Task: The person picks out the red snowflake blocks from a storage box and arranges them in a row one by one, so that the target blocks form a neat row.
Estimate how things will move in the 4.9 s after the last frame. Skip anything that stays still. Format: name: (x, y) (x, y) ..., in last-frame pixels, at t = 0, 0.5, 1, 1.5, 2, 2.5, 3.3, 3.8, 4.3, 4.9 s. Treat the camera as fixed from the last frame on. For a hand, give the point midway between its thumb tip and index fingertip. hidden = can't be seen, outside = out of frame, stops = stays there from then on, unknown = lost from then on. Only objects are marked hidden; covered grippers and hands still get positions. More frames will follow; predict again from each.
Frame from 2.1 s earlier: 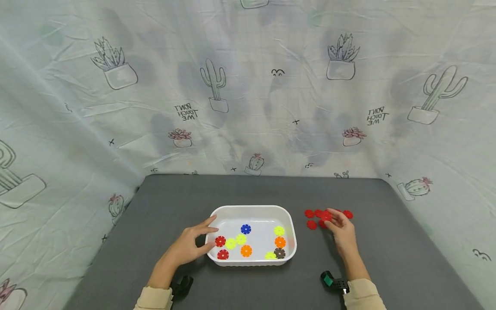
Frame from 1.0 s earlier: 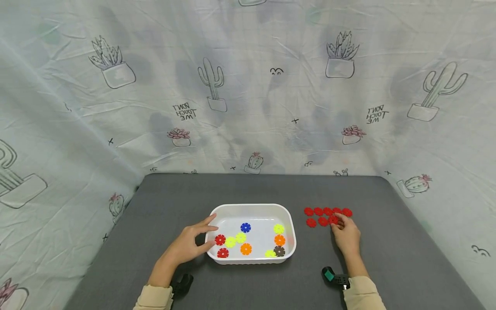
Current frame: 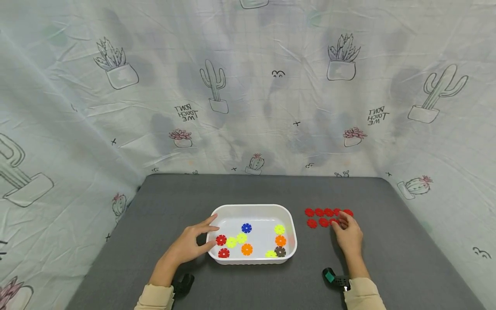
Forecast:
red snowflake block: (221, 240) (221, 240) (221, 240) (221, 240) (221, 240) (221, 240) (222, 234) (226, 229) (231, 223) (250, 213)
right hand: (336, 218) (319, 212) (278, 208) (236, 213) (221, 225) (216, 237) (216, 240) (220, 235) (224, 226) (247, 214)

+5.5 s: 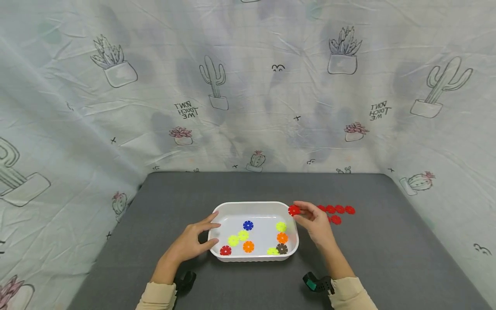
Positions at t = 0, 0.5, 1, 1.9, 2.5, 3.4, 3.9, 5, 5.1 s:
red snowflake block: (294, 210) (335, 210) (349, 215) (347, 219) stops
right hand: (292, 210) (335, 211) (348, 216) (348, 218) (346, 215) (290, 208) (241, 228) (217, 254) (217, 253)

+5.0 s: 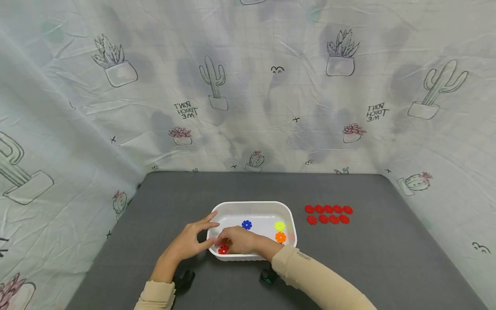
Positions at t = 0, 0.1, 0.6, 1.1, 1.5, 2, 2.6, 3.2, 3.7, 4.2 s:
red snowflake block: (223, 250) (223, 249) (223, 247) (225, 244) (228, 240) (237, 233) (262, 222) (297, 214) (335, 213) (355, 215)
right hand: (217, 252) (217, 251) (216, 252) (218, 251) (222, 245) (232, 236) (257, 224) (295, 215) (334, 215) (352, 215)

